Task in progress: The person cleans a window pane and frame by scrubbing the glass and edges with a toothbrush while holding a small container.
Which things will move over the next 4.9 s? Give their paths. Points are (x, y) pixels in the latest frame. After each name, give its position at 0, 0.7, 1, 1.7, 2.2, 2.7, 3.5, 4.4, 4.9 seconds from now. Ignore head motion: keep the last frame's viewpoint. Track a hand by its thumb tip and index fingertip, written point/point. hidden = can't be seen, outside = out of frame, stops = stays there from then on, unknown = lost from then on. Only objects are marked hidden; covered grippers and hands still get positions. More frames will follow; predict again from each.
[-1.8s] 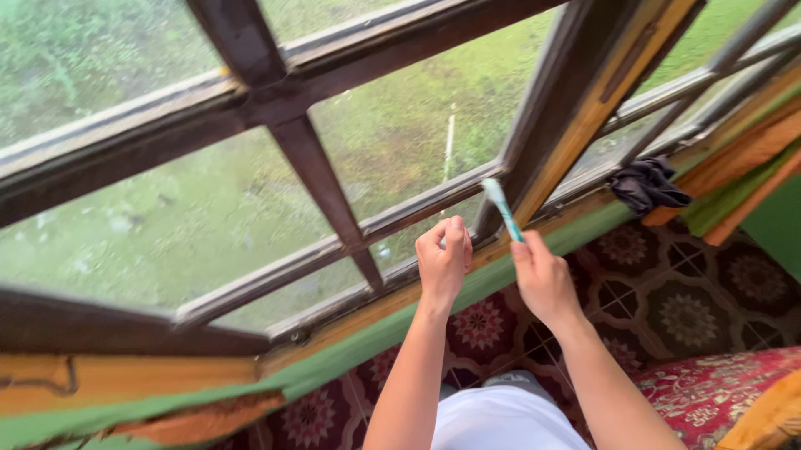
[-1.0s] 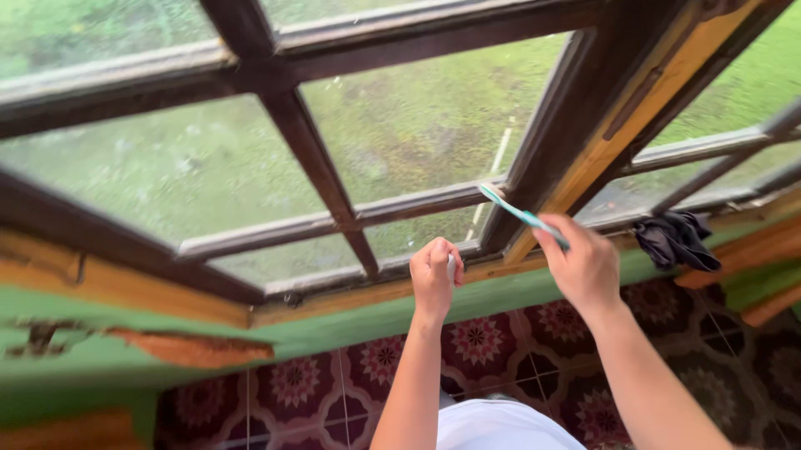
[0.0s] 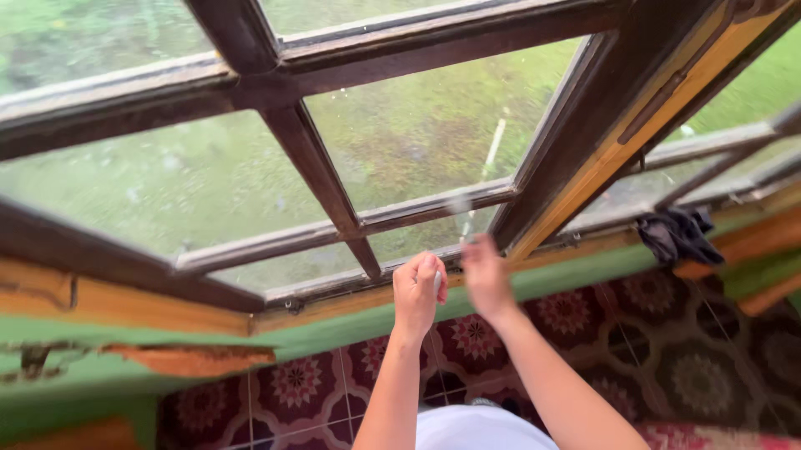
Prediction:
teal and white toothbrush: (467, 231) (496, 224) (462, 225) (438, 223) (479, 219) (475, 248) (446, 238) (409, 234) (457, 226)
small clear spray bottle with black top: (436, 283) (414, 262) (424, 259) (413, 252) (383, 268) (382, 273) (354, 273) (345, 280) (368, 319)
left hand: (431, 256)/(442, 281) (419, 234)/(425, 262) (429, 232)/(436, 259) (413, 226)/(424, 252) (383, 241)/(394, 268) (385, 243)/(396, 271) (354, 245)/(369, 272) (326, 249)/(357, 265) (347, 292)/(374, 304)
right hand: (465, 250)/(464, 242) (481, 233)/(466, 237) (459, 241)/(449, 250) (436, 239)/(435, 248) (473, 230)/(465, 241) (476, 257)/(475, 242) (457, 238)/(434, 233) (422, 227)/(402, 228) (463, 245)/(458, 259)

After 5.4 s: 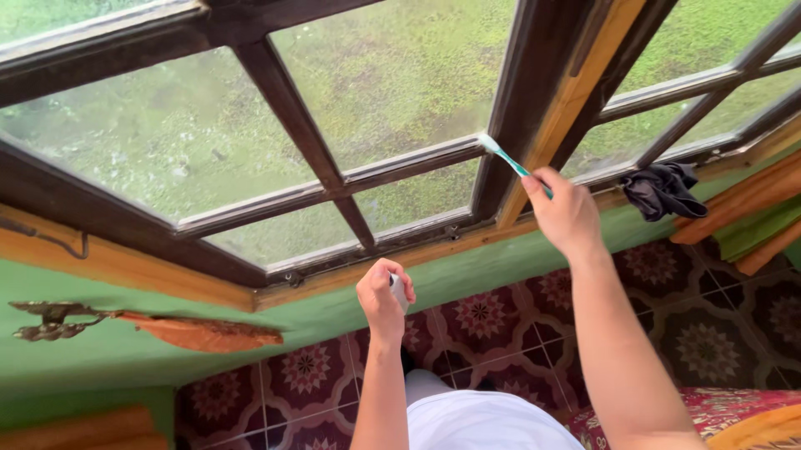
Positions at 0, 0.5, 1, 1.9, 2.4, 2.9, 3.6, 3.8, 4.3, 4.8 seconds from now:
teal and white toothbrush: (518, 169) (507, 178) (539, 224) (439, 204) (427, 228) (458, 218) (465, 196) (491, 173) (502, 146) (483, 164)
small clear spray bottle with black top: (398, 291) (444, 220) (418, 221) (373, 222) (370, 233) (367, 237) (385, 241) (402, 230) (428, 210) (411, 231)
left hand: (379, 265)/(402, 279) (457, 199)/(461, 231) (495, 157)/(493, 190) (368, 203)/(387, 226) (367, 207)/(386, 233) (363, 212)/(381, 239) (381, 213)/(400, 241) (398, 203)/(416, 231) (421, 180)/(440, 205) (398, 203)/(419, 222)
right hand: (525, 176)/(531, 178) (504, 194)/(499, 207) (535, 239)/(526, 251) (442, 210)/(430, 224) (431, 238)/(425, 257) (445, 234)/(441, 249) (459, 199)/(446, 217) (483, 184)/(468, 205) (493, 160)/(480, 182) (490, 170)/(483, 192)

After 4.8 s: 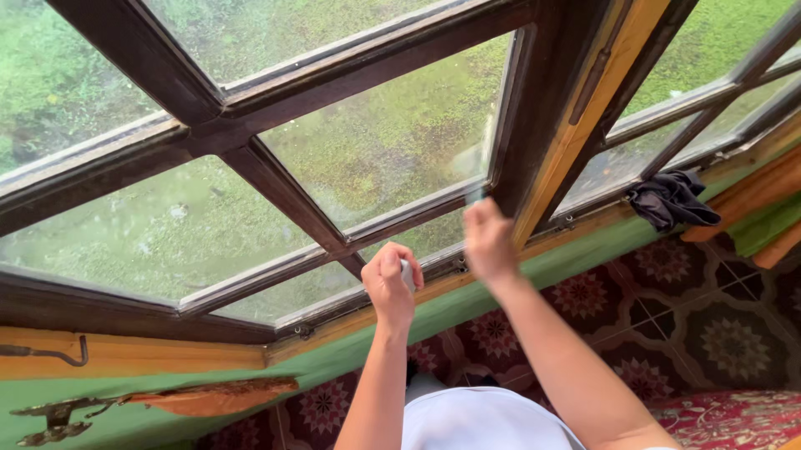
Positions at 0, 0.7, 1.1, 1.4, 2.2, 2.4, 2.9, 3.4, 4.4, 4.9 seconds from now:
teal and white toothbrush: (473, 193) (467, 209) (495, 210) (494, 206) (462, 204) (457, 219) (478, 194) (432, 189) (440, 217) (436, 221)
small clear spray bottle with black top: (407, 275) (419, 262) (415, 264) (412, 265) (403, 268) (400, 279) (407, 285) (389, 288) (396, 296) (385, 297)
left hand: (390, 249)/(414, 263) (408, 236)/(424, 257) (446, 205)/(454, 230) (470, 181)/(475, 207) (388, 243)/(409, 256) (385, 257)/(407, 270) (393, 261)/(414, 276) (370, 263)/(394, 276) (379, 274)/(402, 284) (368, 276)/(392, 288)
right hand: (481, 199)/(476, 220) (467, 226)/(466, 246) (497, 225)/(492, 246) (497, 224)/(491, 238) (475, 208)/(470, 223) (458, 230)/(461, 233) (468, 206)/(469, 220) (436, 199)/(436, 214) (443, 227)/(452, 236) (438, 231)/(443, 250)

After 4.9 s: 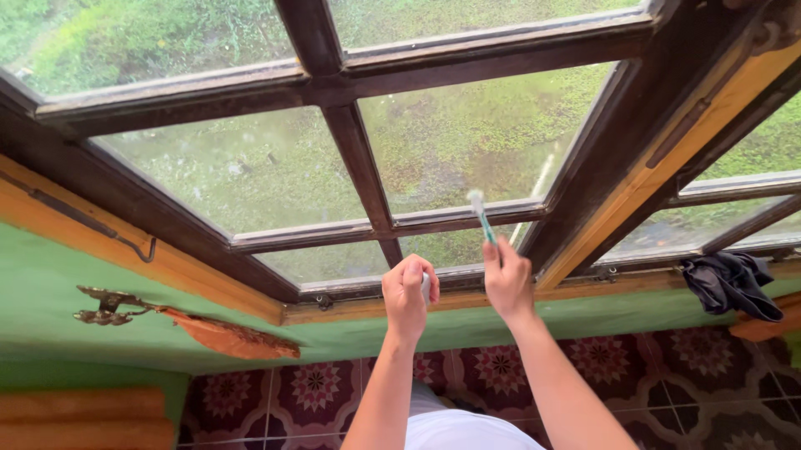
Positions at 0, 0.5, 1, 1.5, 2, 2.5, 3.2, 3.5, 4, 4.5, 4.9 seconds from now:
teal and white toothbrush: (488, 231) (491, 218) (491, 223) (486, 222) (471, 225) (493, 215) (569, 179) (558, 202) (559, 249) (565, 257) (555, 238)
small clear spray bottle with black top: (424, 286) (433, 265) (429, 255) (423, 247) (417, 258) (399, 265) (442, 257) (462, 272) (505, 260) (547, 218) (494, 205)
left hand: (415, 262)/(432, 280) (424, 237)/(441, 259) (421, 227)/(437, 249) (420, 222)/(434, 245) (412, 233)/(430, 255) (390, 243)/(413, 260) (442, 239)/(451, 251) (464, 245)/(471, 267) (499, 229)/(508, 255) (542, 185)/(546, 217) (483, 172)/(497, 199)
right hand: (488, 241)/(487, 261) (488, 228)/(490, 249) (490, 236)/(487, 257) (480, 229)/(483, 244) (469, 238)/(465, 259) (487, 225)/(484, 240) (554, 199)/(536, 220) (551, 212)/(535, 236) (556, 261)/(537, 280) (570, 271)/(551, 289) (560, 255)/(546, 260)

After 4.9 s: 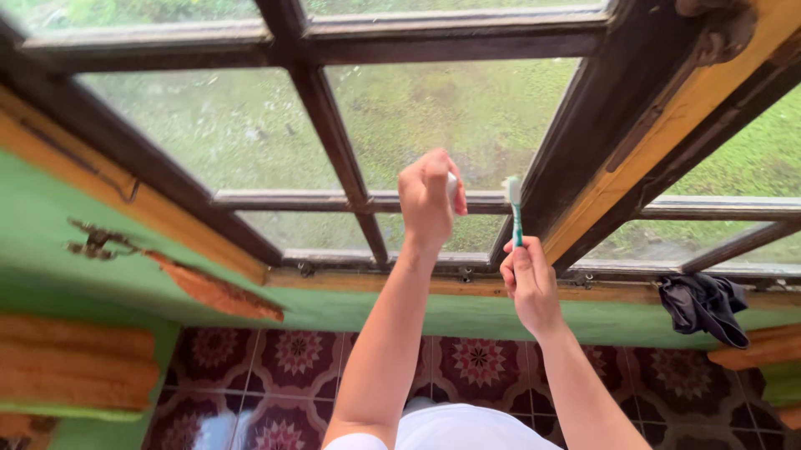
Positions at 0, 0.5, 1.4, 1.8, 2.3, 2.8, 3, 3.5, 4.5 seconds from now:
teal and white toothbrush: (517, 233) (488, 187) (499, 218) (482, 196) (464, 162) (432, 169) (480, 160) (441, 171) (452, 152)
small clear spray bottle with black top: (451, 190) (452, 219) (350, 242) (347, 239) (350, 220) (348, 219) (342, 216) (329, 214) (304, 214)
left hand: (442, 155)/(456, 185) (444, 186)/(459, 214) (338, 207)/(359, 231) (341, 209)/(356, 232) (344, 190)/(360, 218) (344, 188)/(356, 218) (340, 188)/(350, 214) (324, 186)/(341, 211) (295, 183)/(319, 202)
right hand: (519, 249)/(506, 253) (491, 204)/(484, 205) (478, 230)/(470, 240) (461, 214)/(454, 220) (455, 178)/(436, 193) (432, 183)/(429, 188) (467, 176)/(461, 186) (434, 178)/(435, 186) (444, 164)/(442, 175)

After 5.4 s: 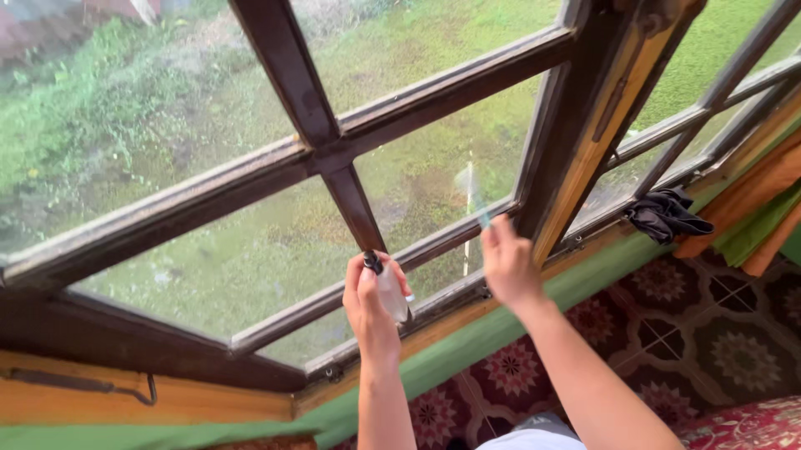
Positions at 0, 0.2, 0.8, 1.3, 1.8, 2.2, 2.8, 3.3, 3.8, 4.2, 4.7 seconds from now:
teal and white toothbrush: (483, 216) (505, 189) (461, 252) (475, 235) (508, 207) (497, 211) (490, 135) (571, 135) (559, 154) (554, 163) (561, 170)
small clear spray bottle with black top: (389, 289) (398, 283) (421, 296) (447, 299) (484, 301) (494, 293) (423, 235) (471, 175) (497, 169) (514, 153) (524, 149)
left hand: (370, 269)/(384, 259) (380, 268)/(397, 251) (384, 280)/(419, 272) (409, 285)/(444, 284) (450, 285)/(482, 288) (471, 277)/(485, 285) (411, 202)/(424, 222) (492, 143)/(492, 171) (519, 139)/(512, 162) (541, 119)/(530, 139) (546, 120)/(534, 143)
right hand: (483, 223)/(483, 226) (503, 211)/(502, 221) (479, 255)/(482, 259) (493, 235)/(490, 236) (510, 221)/(516, 225) (505, 228)/(510, 239) (502, 141)/(504, 142) (578, 151)/(581, 156) (567, 169)/(567, 180) (562, 175)/(563, 183) (569, 182)/(570, 192)

